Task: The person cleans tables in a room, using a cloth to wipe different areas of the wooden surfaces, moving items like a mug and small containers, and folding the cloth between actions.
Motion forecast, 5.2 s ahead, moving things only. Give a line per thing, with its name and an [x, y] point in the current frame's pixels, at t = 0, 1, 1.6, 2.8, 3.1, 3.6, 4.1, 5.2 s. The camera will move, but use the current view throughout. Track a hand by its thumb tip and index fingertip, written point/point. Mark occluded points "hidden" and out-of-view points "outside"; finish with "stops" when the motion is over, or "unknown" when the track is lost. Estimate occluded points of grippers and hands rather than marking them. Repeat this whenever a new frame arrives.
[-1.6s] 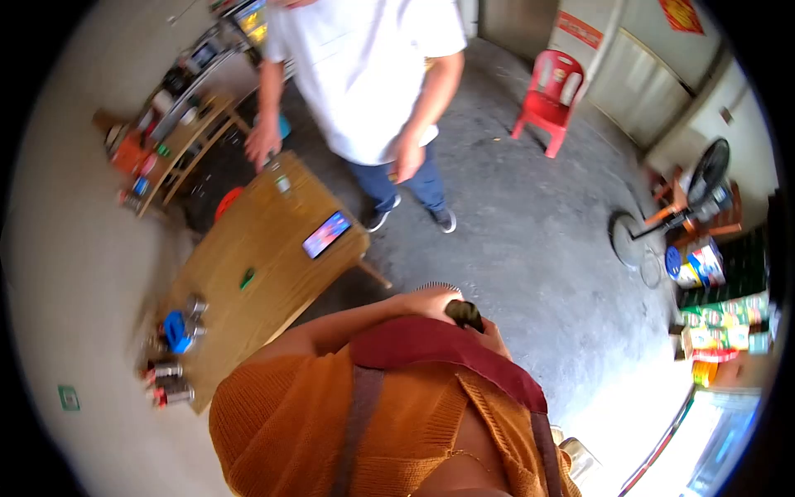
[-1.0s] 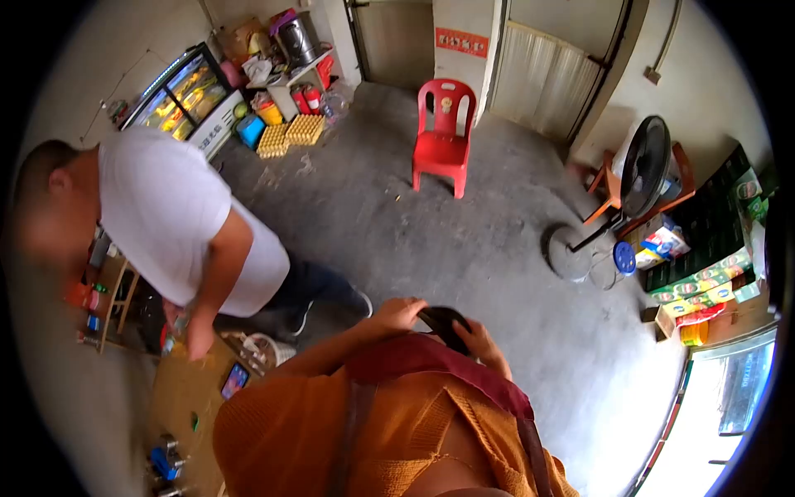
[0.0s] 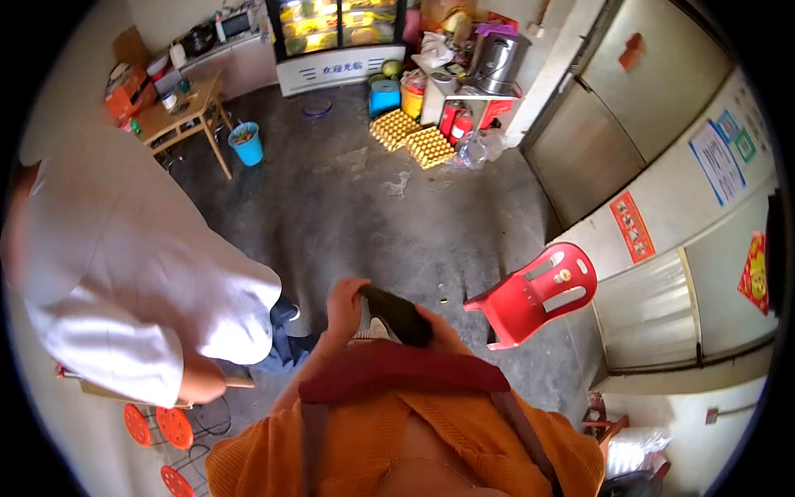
dark green cloth: [396, 316] [278, 148] [192, 142] [161, 136] [161, 136] [122, 156] [145, 133] [137, 142]
small green bottle with yellow cap: [134, 125] [134, 125] [134, 125] [134, 125] [136, 127] [111, 155] [107, 160] [105, 163]
left hand: [357, 291]/[365, 281] [262, 188]/[262, 185] [171, 154]/[189, 151] [145, 133]/[134, 136] [145, 130]/[137, 133] [118, 158]/[111, 163] [114, 160]/[107, 166] [122, 146]/[113, 145]
right hand: [419, 308]/[401, 312] [268, 131]/[258, 136] [193, 122]/[190, 129] [159, 138]/[165, 128] [156, 139]/[167, 126] [116, 163]/[115, 159] [144, 142]/[139, 139] [137, 149]/[132, 146]

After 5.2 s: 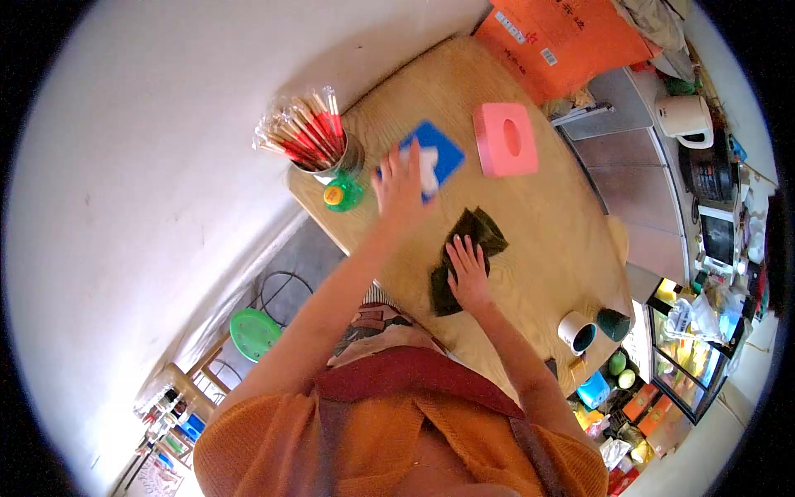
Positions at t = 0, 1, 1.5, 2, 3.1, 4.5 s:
dark green cloth: [467, 255] [444, 64] [499, 248] [519, 231] [548, 240] [477, 292]
blue tissue box: [426, 159] [395, 258] [412, 249] [416, 248] [416, 248] [501, 186]
pink tissue box: [506, 139] [506, 139] [506, 139] [516, 137] [459, 116] [456, 107]
left hand: [431, 193]/[412, 137] [404, 296]/[371, 252] [415, 281]/[396, 235] [512, 196]/[527, 156] [461, 151]/[466, 122] [502, 210]/[499, 150]
right hand: [449, 267]/[450, 238] [420, 58]/[450, 41] [495, 271]/[487, 241] [508, 247]/[513, 220] [535, 246]/[554, 227] [454, 310]/[467, 284]

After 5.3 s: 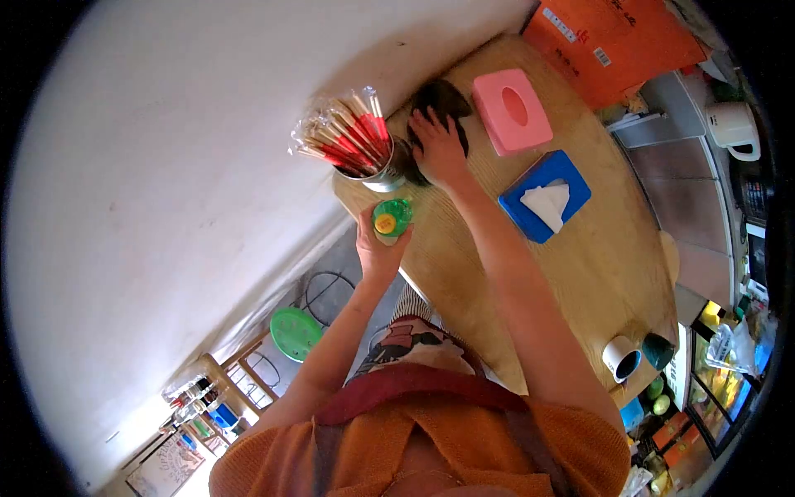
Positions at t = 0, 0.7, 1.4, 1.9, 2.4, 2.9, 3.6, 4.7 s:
dark green cloth: [437, 124] [477, 246] [401, 254] [363, 231] [504, 283] [478, 269] [524, 347] [578, 363]
small green bottle with yellow cap: [391, 219] [397, 212] [306, 331] [326, 336] [403, 207] [433, 224] [430, 196] [430, 196]
metal holder with chopsticks: [368, 152] [381, 151] [290, 277] [309, 277] [385, 154] stops
white mug: [622, 358] [622, 358] [622, 358] [622, 358] [622, 358] [622, 358] [622, 358] [589, 323]
left hand: [409, 223]/[376, 202] [391, 229]/[388, 183] [317, 345]/[300, 305] [336, 343]/[319, 305] [400, 226]/[395, 182] [439, 232]/[423, 202] [406, 212]/[389, 183] [575, 331]/[613, 311]
right hand: [418, 149]/[413, 117] [457, 266]/[456, 233] [400, 277]/[381, 252] [369, 244]/[361, 231] [484, 309]/[493, 277] [453, 293]/[464, 264] [498, 364]/[519, 343] [565, 353]/[588, 347]

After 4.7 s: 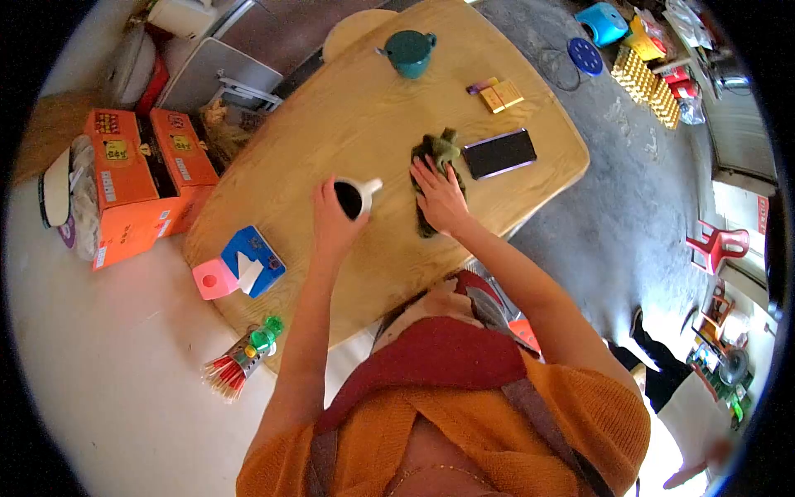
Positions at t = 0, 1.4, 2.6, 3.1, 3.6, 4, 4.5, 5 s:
dark green cloth: [436, 174] [541, 120] [508, 98] [446, 96] [378, 63] [338, 88] [523, 125] [467, 27]
white mug: [352, 199] [313, 257] stops
black smartphone: [499, 153] [415, 197] [400, 206] stops
dark green lidded mug: [409, 53] [409, 53] [407, 51] [393, 49] [325, 146] [309, 190] [351, 122] [360, 118]
left hand: [366, 210]/[334, 174] [415, 214]/[404, 167] [433, 55]/[375, 47] [423, 56]/[372, 47] [354, 144]/[306, 142] [340, 189]/[291, 190] [382, 125]/[335, 116] [384, 126]/[341, 118]
right hand: [417, 196]/[411, 166] [522, 127]/[529, 106] [488, 115]/[487, 91] [434, 104]/[414, 89] [369, 67]/[358, 56] [335, 91]/[322, 85] [508, 138]/[503, 112] [454, 26]/[457, 11]

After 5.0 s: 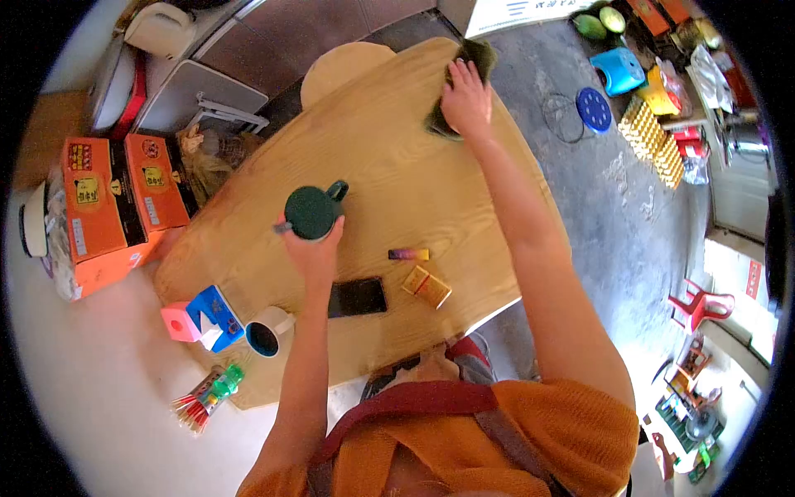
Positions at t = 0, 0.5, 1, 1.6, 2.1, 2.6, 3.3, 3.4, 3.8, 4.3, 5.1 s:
dark green cloth: [461, 84] [524, 252] [549, 248] [445, 325] [402, 365] [356, 437] [402, 408] [421, 385] [520, 416] [521, 438] [518, 440]
dark green lidded mug: [312, 212] [419, 139] [436, 137] [428, 148] stops
left hand: [340, 216]/[295, 202] [445, 154]/[407, 122] [451, 167]/[390, 118] [385, 375]/[370, 348] [319, 386]/[313, 375] [352, 412]/[372, 409] [407, 401]/[395, 387] [442, 357]/[441, 359] [525, 413]/[539, 400] [531, 428]/[540, 424] [521, 428]/[527, 427]
right hand: [445, 82]/[452, 61] [499, 260]/[504, 230] [541, 227]/[562, 211] [455, 306]/[489, 309] [392, 353]/[400, 340] [352, 436]/[355, 421] [642, 376]/[650, 378] [558, 366]/[563, 361] [537, 426]/[530, 395] [507, 453]/[514, 442] [514, 449]/[522, 443]

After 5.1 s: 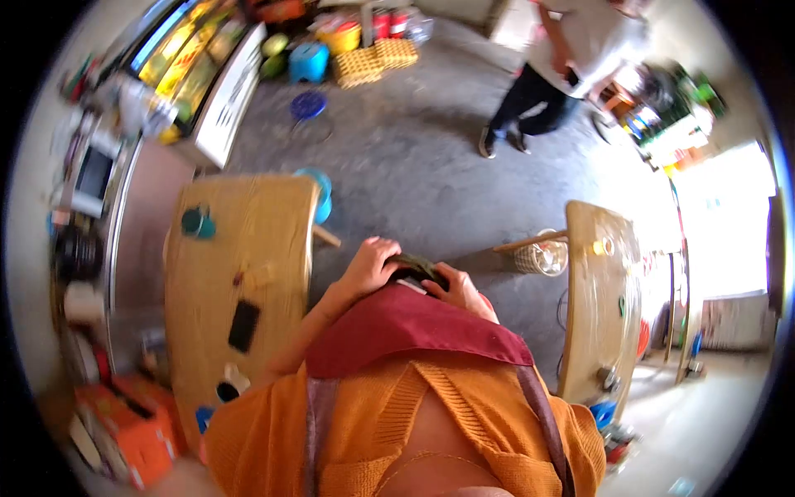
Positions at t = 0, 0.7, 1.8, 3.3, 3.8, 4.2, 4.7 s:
dark green cloth: [415, 271] [349, 283] [259, 213] [326, 104] [283, 87] [233, 86] [180, 114]
left hand: [397, 262]/[394, 255] [327, 309]/[318, 310] [288, 212]/[261, 212] [296, 117]/[295, 114] [252, 107]/[252, 109] [209, 111]/[212, 116] [180, 143]/[178, 144]
right hand: [426, 280]/[431, 270] [379, 250]/[372, 245] [258, 206]/[244, 199] [347, 87]/[346, 87] [292, 63]/[297, 71] [245, 63]/[246, 66] [176, 91]/[177, 94]

